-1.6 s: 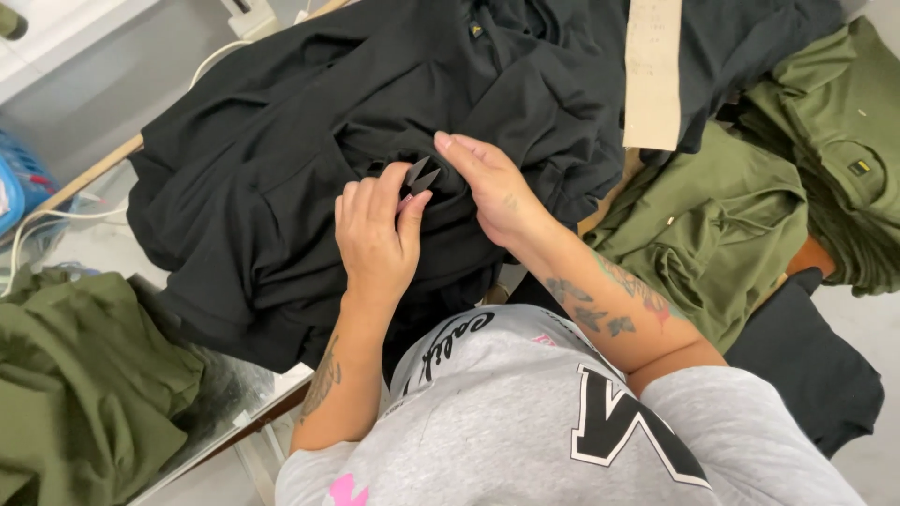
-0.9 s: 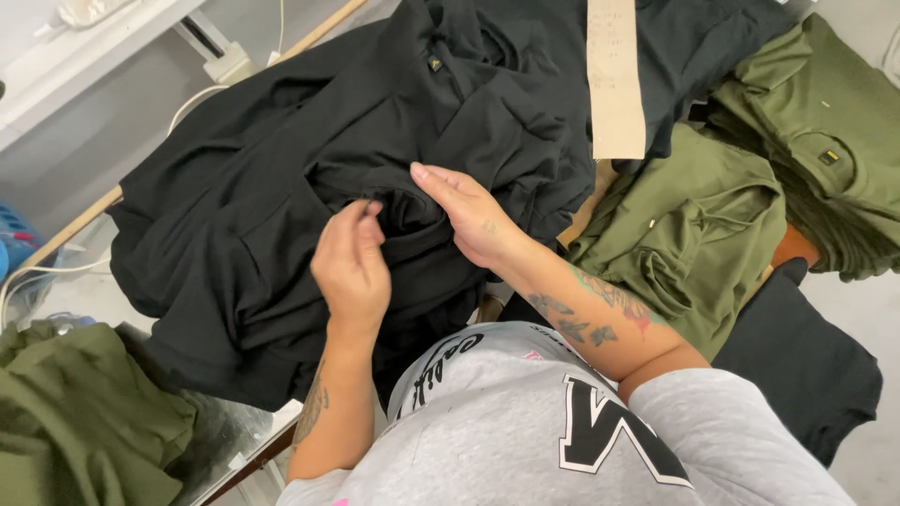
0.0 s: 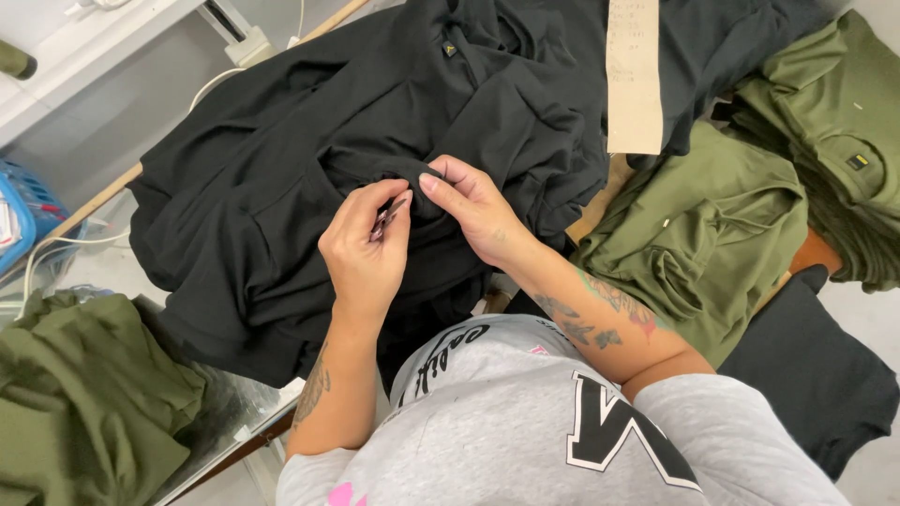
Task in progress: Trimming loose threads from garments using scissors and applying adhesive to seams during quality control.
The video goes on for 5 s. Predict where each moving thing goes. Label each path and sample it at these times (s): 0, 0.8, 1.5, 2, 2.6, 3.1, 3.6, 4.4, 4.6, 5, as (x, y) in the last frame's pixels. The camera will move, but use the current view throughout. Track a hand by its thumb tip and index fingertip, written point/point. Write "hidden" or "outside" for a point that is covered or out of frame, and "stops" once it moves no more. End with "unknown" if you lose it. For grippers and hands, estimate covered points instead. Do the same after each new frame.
pink-handled thread snips: (387, 215) (370, 223) (385, 216) (381, 214) (393, 200) (315, 184) (176, 180) (307, 221) (334, 230) (305, 234)
black T-shirt with yellow neck label: (398, 228) (386, 233) (383, 232) (388, 224) (388, 221) (382, 227) (350, 228) (344, 257) stops
left hand: (402, 190)/(403, 183) (389, 204)/(392, 204) (392, 201)/(399, 199) (404, 211)/(391, 190) (403, 201)/(396, 188) (351, 168)/(324, 134) (220, 153)/(225, 153) (283, 201)/(287, 184) (351, 205)/(355, 199) (371, 211)/(354, 193)
right hand: (429, 173)/(427, 189) (423, 181)/(426, 198) (415, 181)/(422, 199) (430, 168)/(432, 187) (430, 172)/(426, 190) (413, 209)/(414, 193) (450, 144)/(444, 143) (400, 194)/(388, 190) (397, 201)/(383, 194) (401, 205)/(382, 196)

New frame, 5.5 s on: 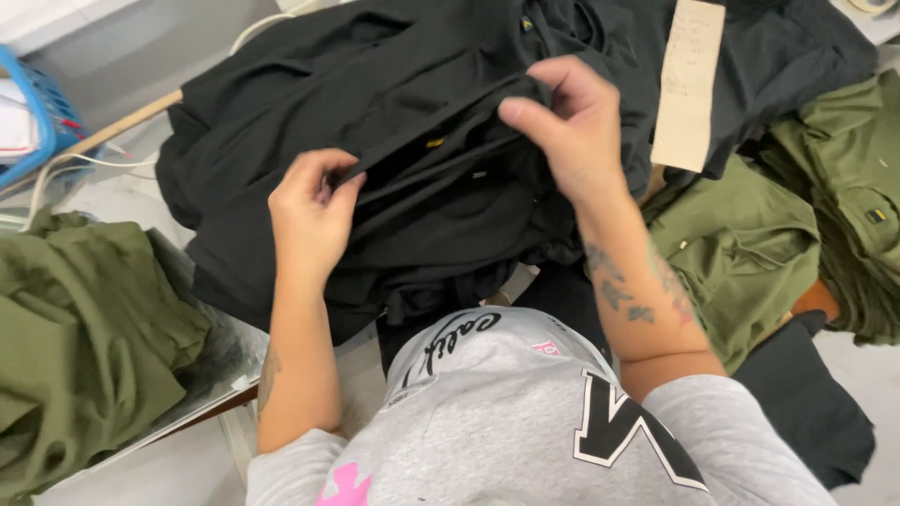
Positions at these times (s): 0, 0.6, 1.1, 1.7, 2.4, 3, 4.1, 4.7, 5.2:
pink-handled thread snips: (328, 184) (296, 168) (305, 163) (322, 173) (315, 174) (316, 160) (351, 148) (339, 171) (329, 178)
black T-shirt with yellow neck label: (419, 211) (417, 203) (413, 197) (403, 210) (405, 202) (386, 201) (389, 206) stops
left hand: (355, 179)/(354, 166) (333, 157)/(346, 149) (351, 159)/(350, 114) (368, 151)/(368, 125) (361, 158)/(357, 142) (356, 157)/(337, 135) (338, 154)/(347, 136) (333, 180)/(331, 159) (369, 157)/(362, 147)
right hand: (501, 106)/(525, 83) (503, 76)/(501, 79) (483, 93)/(497, 96) (378, 155)/(397, 143) (397, 148)/(390, 147) (378, 142)/(370, 146) (384, 141)/(380, 152) (421, 113)/(412, 125) (387, 144)/(387, 127)

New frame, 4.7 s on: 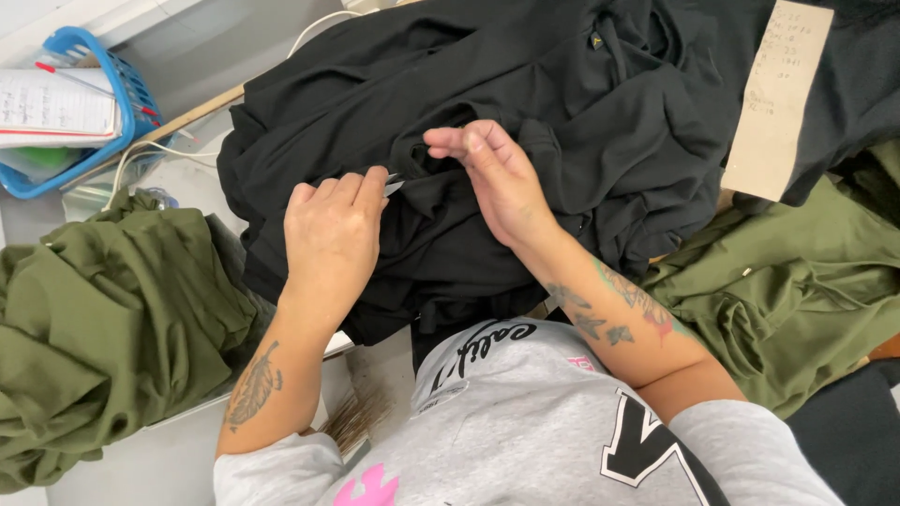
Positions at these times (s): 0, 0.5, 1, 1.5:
pink-handled thread snips: (387, 187) (377, 192) (365, 193) (368, 199)
left hand: (381, 196)/(380, 176) (417, 174)/(411, 163) (402, 177)/(404, 168) (404, 186)/(394, 170)
right hand: (474, 136)/(463, 147) (436, 164)/(438, 147) (441, 162)/(439, 170) (429, 176)/(428, 175)

